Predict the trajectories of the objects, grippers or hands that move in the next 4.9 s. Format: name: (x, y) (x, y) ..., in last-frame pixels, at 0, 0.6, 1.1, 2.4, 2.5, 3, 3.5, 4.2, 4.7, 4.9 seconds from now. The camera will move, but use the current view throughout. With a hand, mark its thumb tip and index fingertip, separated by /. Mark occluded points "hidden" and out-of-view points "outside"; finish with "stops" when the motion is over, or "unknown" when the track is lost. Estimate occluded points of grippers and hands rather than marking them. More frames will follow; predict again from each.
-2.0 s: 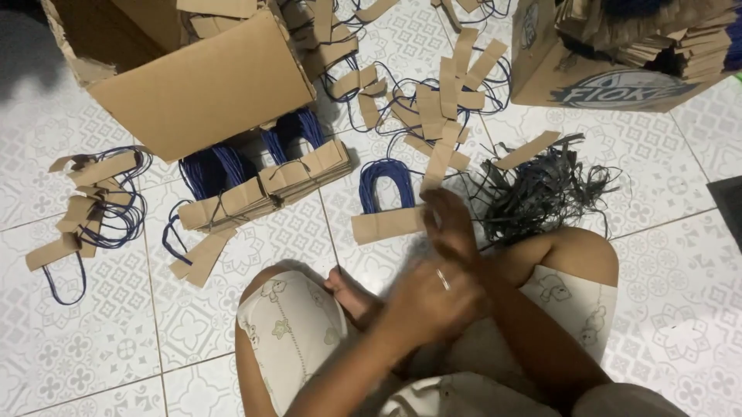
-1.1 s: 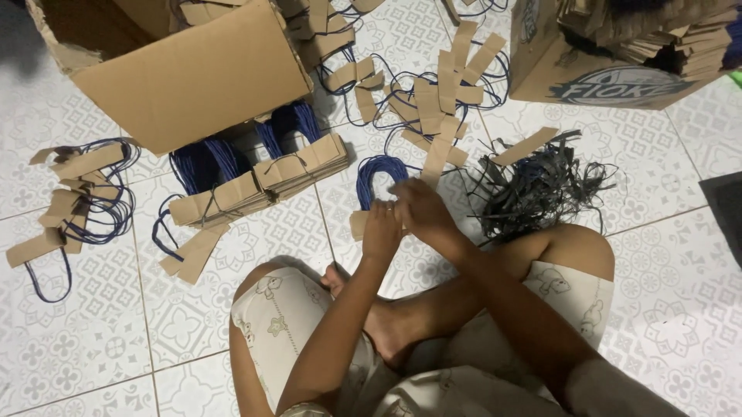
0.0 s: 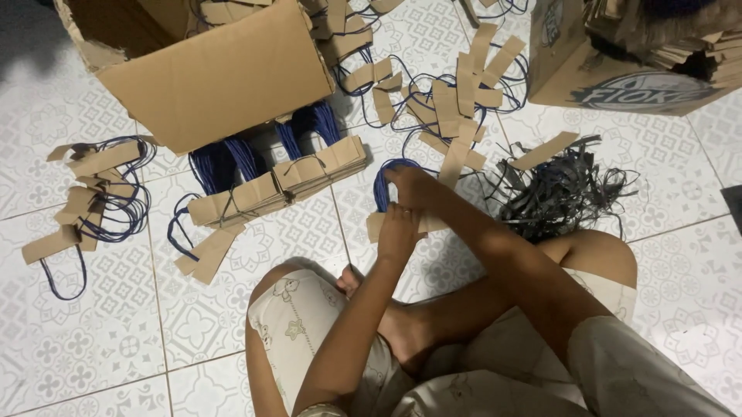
stack of blue cord handles with cardboard strips: (400, 210) (400, 210) (400, 210) (400, 210) (400, 210) (403, 217) (405, 220) (409, 220) stops
left hand: (426, 234)/(413, 210) (422, 235)/(414, 208) (415, 220)/(413, 208) (427, 242)/(410, 208) (430, 246)/(413, 198) (355, 211)/(351, 203) (385, 222)/(364, 196) (371, 231)/(368, 218) (363, 227)/(366, 221) (400, 262)/(372, 210)
right hand: (401, 191)/(385, 174) (396, 177)/(387, 163) (396, 173)/(395, 168) (430, 243)/(422, 216) (432, 236)/(426, 212) (443, 196)/(440, 198) (429, 218)/(446, 187) (434, 238)/(429, 207) (432, 242)/(426, 210) (441, 210)/(446, 190)

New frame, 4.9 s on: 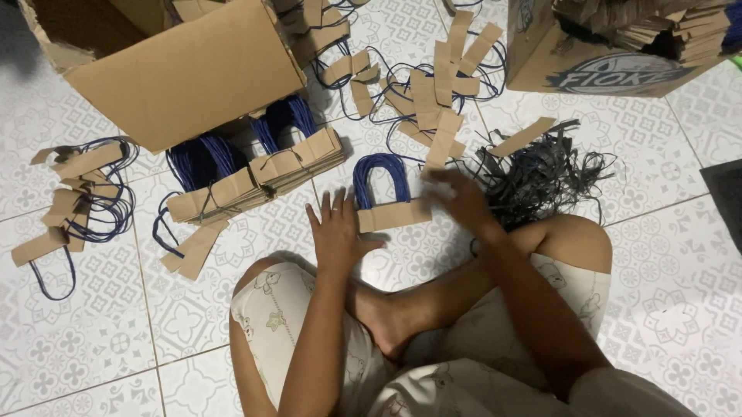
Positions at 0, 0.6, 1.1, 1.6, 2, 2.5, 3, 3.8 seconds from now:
blue cord handle with cardboard strip: (443, 144) (439, 143) (433, 146) (416, 170) (392, 209) (392, 216) (392, 216) hidden
left hand: (383, 247)/(354, 197) (412, 242)/(406, 199) (413, 237)/(403, 196) (377, 213)/(374, 186) (362, 212)/(363, 205) (370, 220)/(357, 206) (370, 221)/(355, 202) (406, 233)/(389, 199)
right hand: (422, 195)/(428, 175) (437, 161)/(441, 151) (421, 172)/(427, 151) (437, 200)/(434, 175) (431, 213)/(436, 195) (427, 215)/(428, 199) (424, 212)/(420, 199) (420, 217)/(417, 197)

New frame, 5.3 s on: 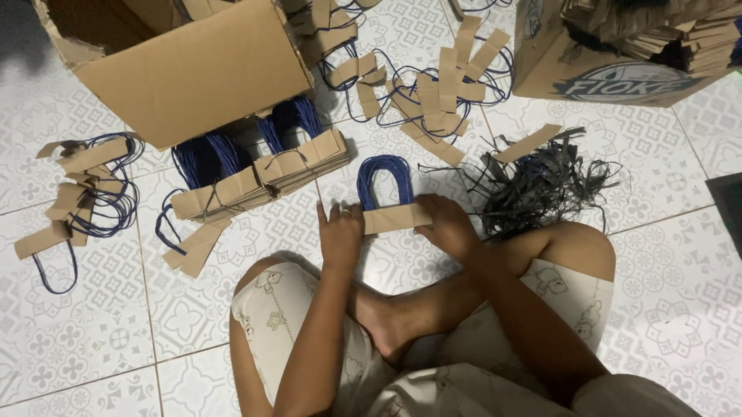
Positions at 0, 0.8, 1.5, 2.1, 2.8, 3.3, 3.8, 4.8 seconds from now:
left hand: (365, 232)/(356, 207) (350, 202)/(342, 208) (386, 242)/(358, 195) (374, 243)/(362, 206) (372, 243)/(360, 213) (372, 244)/(357, 207) (370, 243)/(358, 213) (384, 241)/(354, 200)
right hand: (415, 229)/(415, 199) (422, 184)/(425, 196) (409, 227)/(424, 183) (417, 227)/(416, 201) (413, 231)/(414, 202) (416, 229)/(416, 198) (417, 234)/(418, 206) (408, 227)/(422, 187)

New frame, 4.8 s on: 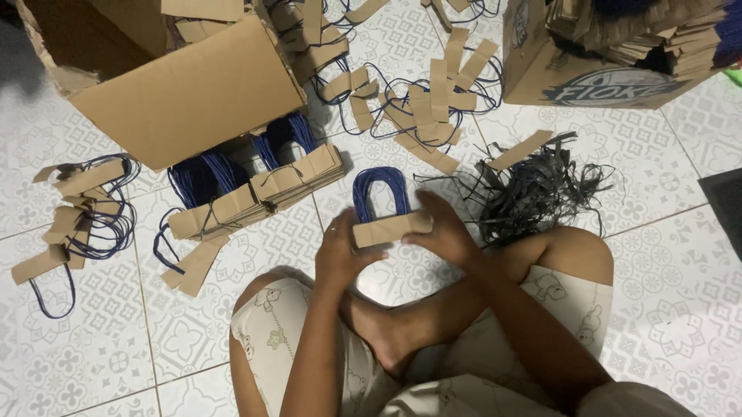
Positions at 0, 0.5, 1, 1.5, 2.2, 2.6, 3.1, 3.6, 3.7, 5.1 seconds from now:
blue cord handle with cardboard strip: (422, 114) (422, 114) (422, 114) (422, 115) (437, 109) (427, 138) (431, 211) (436, 205) (438, 205) (445, 194)
left hand: (380, 251)/(350, 211) (352, 207)/(340, 217) (359, 209)/(351, 193) (355, 207)/(355, 193) (353, 207)/(353, 196) (374, 219)/(354, 193) (374, 222)/(381, 221) (355, 223)/(359, 215) (355, 221)/(359, 215) (346, 214)/(349, 202)
right hand: (405, 236)/(416, 196) (422, 191)/(422, 200) (428, 146)/(437, 137) (425, 141)/(430, 135) (448, 123)/(447, 126) (441, 189)/(446, 183) (430, 216)/(428, 198) (438, 208)/(433, 199) (440, 208)/(435, 199) (440, 204)/(433, 192)

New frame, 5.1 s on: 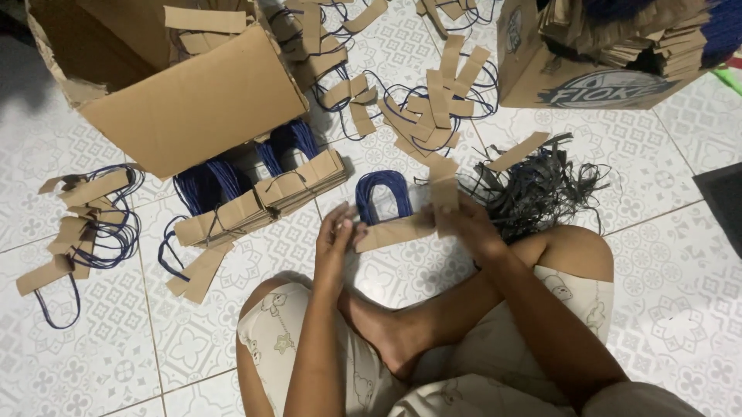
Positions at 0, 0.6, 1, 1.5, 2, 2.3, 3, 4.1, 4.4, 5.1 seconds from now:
blue cord handle with cardboard strip: (445, 198) (395, 231) (402, 243) (410, 263) (406, 271) (400, 246) (392, 252) (395, 234) stops
left hand: (348, 220)/(350, 208) (385, 243)/(372, 212) (386, 247)/(379, 223) (395, 258)/(394, 234) (393, 266)/(393, 242) (383, 251)/(378, 226) (366, 229)/(364, 226) (377, 242)/(370, 230) (389, 236)/(379, 219) (413, 252)/(397, 217)
right hand: (440, 209)/(432, 197) (412, 234)/(391, 236) (417, 226)/(421, 194) (434, 205)/(427, 202) (434, 206)/(429, 198) (425, 221)/(424, 200) (421, 240)/(419, 228) (416, 239)/(414, 216) (418, 239)/(418, 221) (420, 244)/(415, 219)

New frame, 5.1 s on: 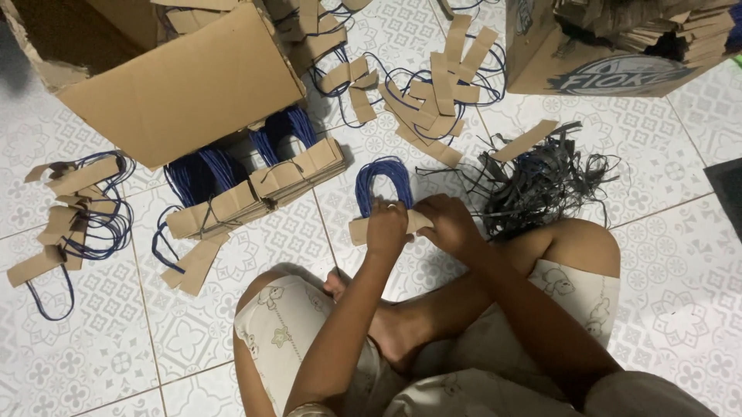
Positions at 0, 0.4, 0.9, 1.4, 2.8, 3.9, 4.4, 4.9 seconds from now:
blue cord handle with cardboard strip: (442, 83) (442, 83) (442, 83) (442, 83) (442, 83) (407, 116) (427, 159) (407, 249)
left hand: (410, 241)/(394, 206) (414, 237)/(397, 209) (412, 237)/(400, 206) (411, 237)/(402, 206) (419, 237)/(404, 195) (400, 219)/(397, 203) (396, 211)/(368, 182) (388, 236)/(380, 221)
right hand: (417, 234)/(413, 209) (396, 191)/(401, 158) (392, 186)/(391, 147) (390, 174)/(388, 152) (409, 220)/(397, 210) (479, 94)/(482, 90) (490, 119)/(490, 112) (438, 177)/(432, 178)

